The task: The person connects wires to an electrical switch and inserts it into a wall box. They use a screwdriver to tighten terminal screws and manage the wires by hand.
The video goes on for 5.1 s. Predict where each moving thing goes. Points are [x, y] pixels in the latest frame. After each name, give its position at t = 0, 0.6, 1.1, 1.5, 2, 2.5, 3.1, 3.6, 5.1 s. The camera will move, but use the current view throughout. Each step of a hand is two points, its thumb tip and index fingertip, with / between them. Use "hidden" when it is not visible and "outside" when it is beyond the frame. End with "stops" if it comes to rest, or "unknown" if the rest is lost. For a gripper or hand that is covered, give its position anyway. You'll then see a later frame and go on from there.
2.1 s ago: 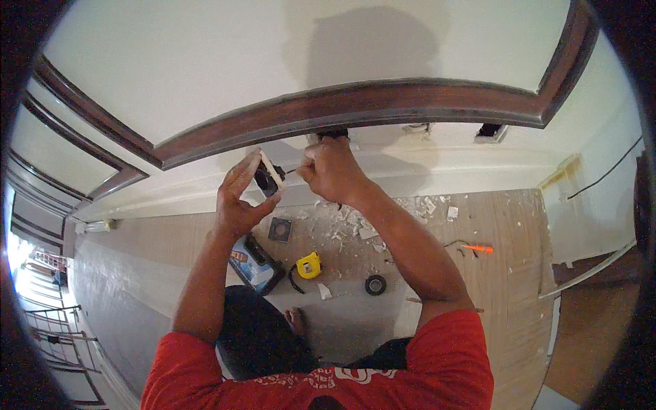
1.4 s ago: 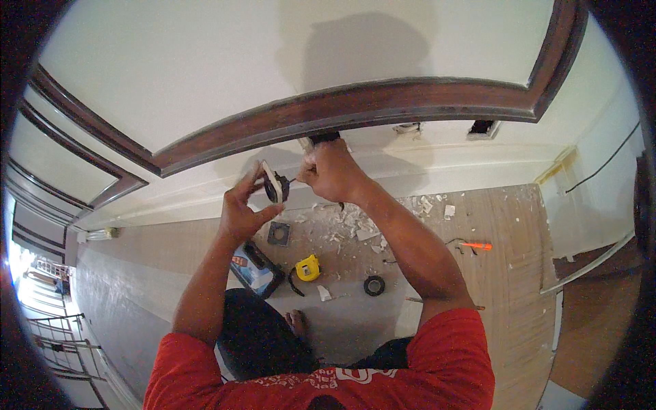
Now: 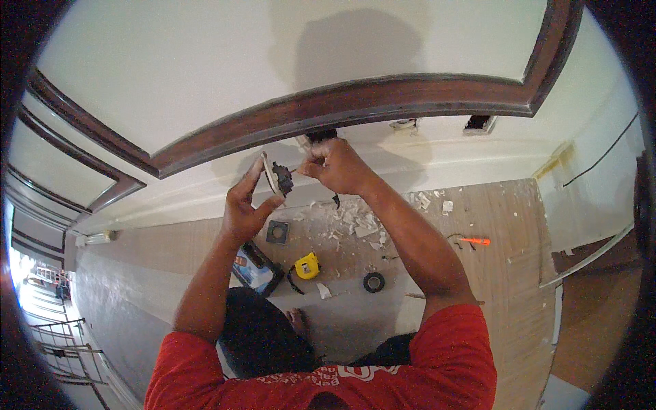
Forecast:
cable with brown and blue wires: [299, 169] [302, 167] [303, 157] [306, 154] [313, 159] [315, 159] [308, 157] [304, 156] [324, 164]
left hand: [279, 198]/[263, 159] [262, 185]/[281, 176] [270, 189]/[269, 165] [272, 187]/[272, 161] [270, 178]/[283, 168] [265, 174]/[293, 167] [268, 180]/[279, 168] [276, 185]/[272, 164] [259, 170]/[269, 164]
right hand: [303, 170]/[308, 169] [302, 170]/[307, 166] [300, 167]/[306, 164] [302, 166]/[308, 163] [304, 166]/[317, 163] [306, 165]/[314, 163] [299, 168]/[313, 165] [300, 165]/[312, 163] [416, 186]/[422, 187]

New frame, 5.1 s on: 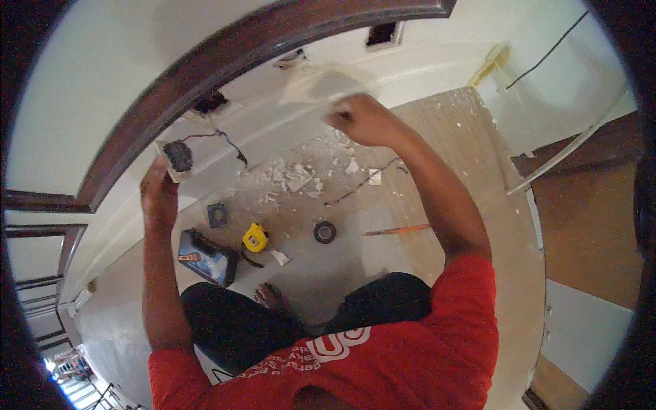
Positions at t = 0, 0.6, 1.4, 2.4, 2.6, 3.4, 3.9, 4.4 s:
white and black electrical switch: [176, 158] [168, 159] [177, 150] [164, 164] [166, 168] stops
orange screwdriver: [419, 161] [419, 161] [320, 247] [221, 163] [213, 167] [214, 160] stops
left hand: [162, 163]/[174, 152] [155, 162]/[168, 149] [159, 146]/[175, 140] [139, 153]/[163, 141] [138, 155]/[164, 144] [140, 157]/[167, 145] [138, 162]/[160, 150] [142, 162]/[164, 148]
right hand: [330, 121]/[340, 119] [433, 173]/[434, 162] [335, 248]/[327, 242] [233, 164]/[230, 163] [225, 166]/[222, 164] stops

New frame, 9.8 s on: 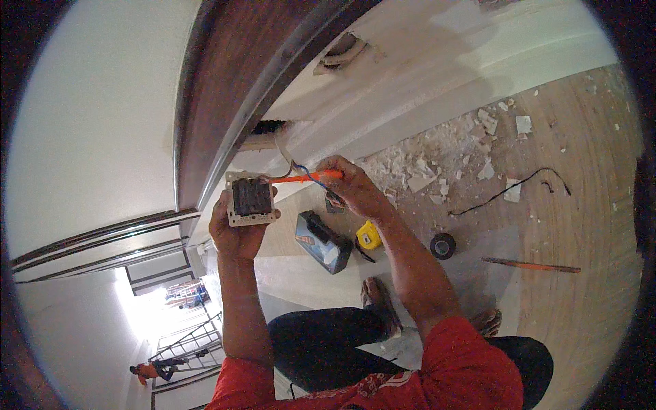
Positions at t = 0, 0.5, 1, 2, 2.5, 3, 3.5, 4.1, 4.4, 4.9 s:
white and black electrical switch: [250, 198] [251, 197] [243, 192] [247, 189] [255, 191] [269, 191] [284, 182] [281, 189] [285, 184] [274, 188]
orange screwdriver: [309, 177] [304, 185] [358, 173] [334, 157] [327, 142] [316, 145] [357, 126] [326, 119] [320, 131] [314, 132]
cable with brown and blue wires: [293, 164] [293, 164] [293, 164] [288, 159] [286, 155] [276, 162] [308, 143] [277, 152] [279, 160] [273, 164]
left hand: [216, 197]/[247, 173] [218, 193]/[248, 171] [213, 189]/[240, 173] [217, 183]/[245, 169] [223, 180]/[254, 170] [249, 177]/[270, 172] [260, 165]/[282, 162] [259, 177]/[279, 166] [261, 181]/[283, 164] [241, 174]/[264, 157]
right hand: [325, 173]/[316, 179] [322, 181]/[319, 194] [367, 178]/[358, 174] [314, 162]/[304, 150] [303, 147]/[298, 143] [294, 154]/[295, 149] [332, 137]/[335, 137] [300, 153]/[309, 150] [299, 162]/[310, 160] [293, 164]/[314, 166]

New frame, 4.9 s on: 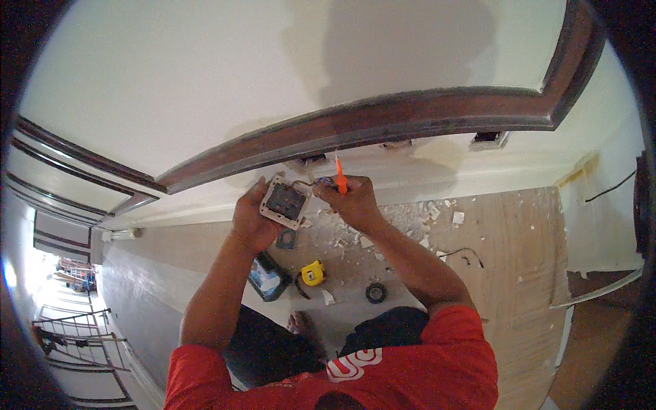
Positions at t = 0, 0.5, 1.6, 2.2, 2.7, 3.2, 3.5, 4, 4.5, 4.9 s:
white and black electrical switch: [284, 202] [279, 202] [306, 212] [313, 219] [327, 217] [346, 217] [347, 217] [351, 219] [356, 222] [347, 224]
orange screwdriver: [340, 175] [337, 174] [344, 172] [397, 231] [394, 234] [386, 232] [383, 246] [335, 248] [327, 241] [336, 235]
cable with brown and blue wires: [314, 183] [315, 185] [326, 182] stops
left hand: [263, 179]/[286, 174] [269, 170]/[288, 174] [308, 178]/[317, 187] [300, 175]/[329, 200] [298, 177]/[346, 196] [312, 180]/[365, 193] [317, 180]/[369, 195] [327, 175]/[378, 196] [336, 177]/[380, 199] [328, 182]/[376, 204]
right hand: [317, 190]/[327, 198] [318, 190]/[322, 189] [325, 190]/[327, 183] [403, 242]/[401, 225] [406, 255]/[407, 233] [398, 253]/[400, 235] [391, 268]/[397, 254] [339, 274]/[339, 261] [327, 267]/[330, 255] [333, 262]/[339, 251]

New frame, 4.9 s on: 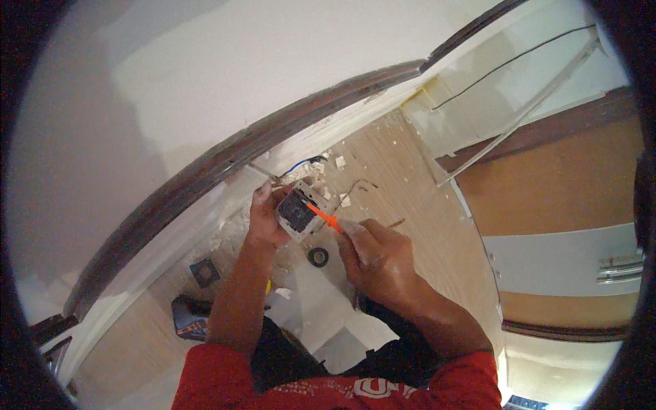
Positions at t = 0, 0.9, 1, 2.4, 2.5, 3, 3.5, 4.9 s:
right hand: [343, 241]/[345, 229] [338, 244]/[343, 236] [338, 244]/[345, 238] [332, 236]/[340, 233] [335, 239]/[339, 234] [336, 236]/[336, 228] [334, 229]/[338, 225] [333, 245]/[335, 229]

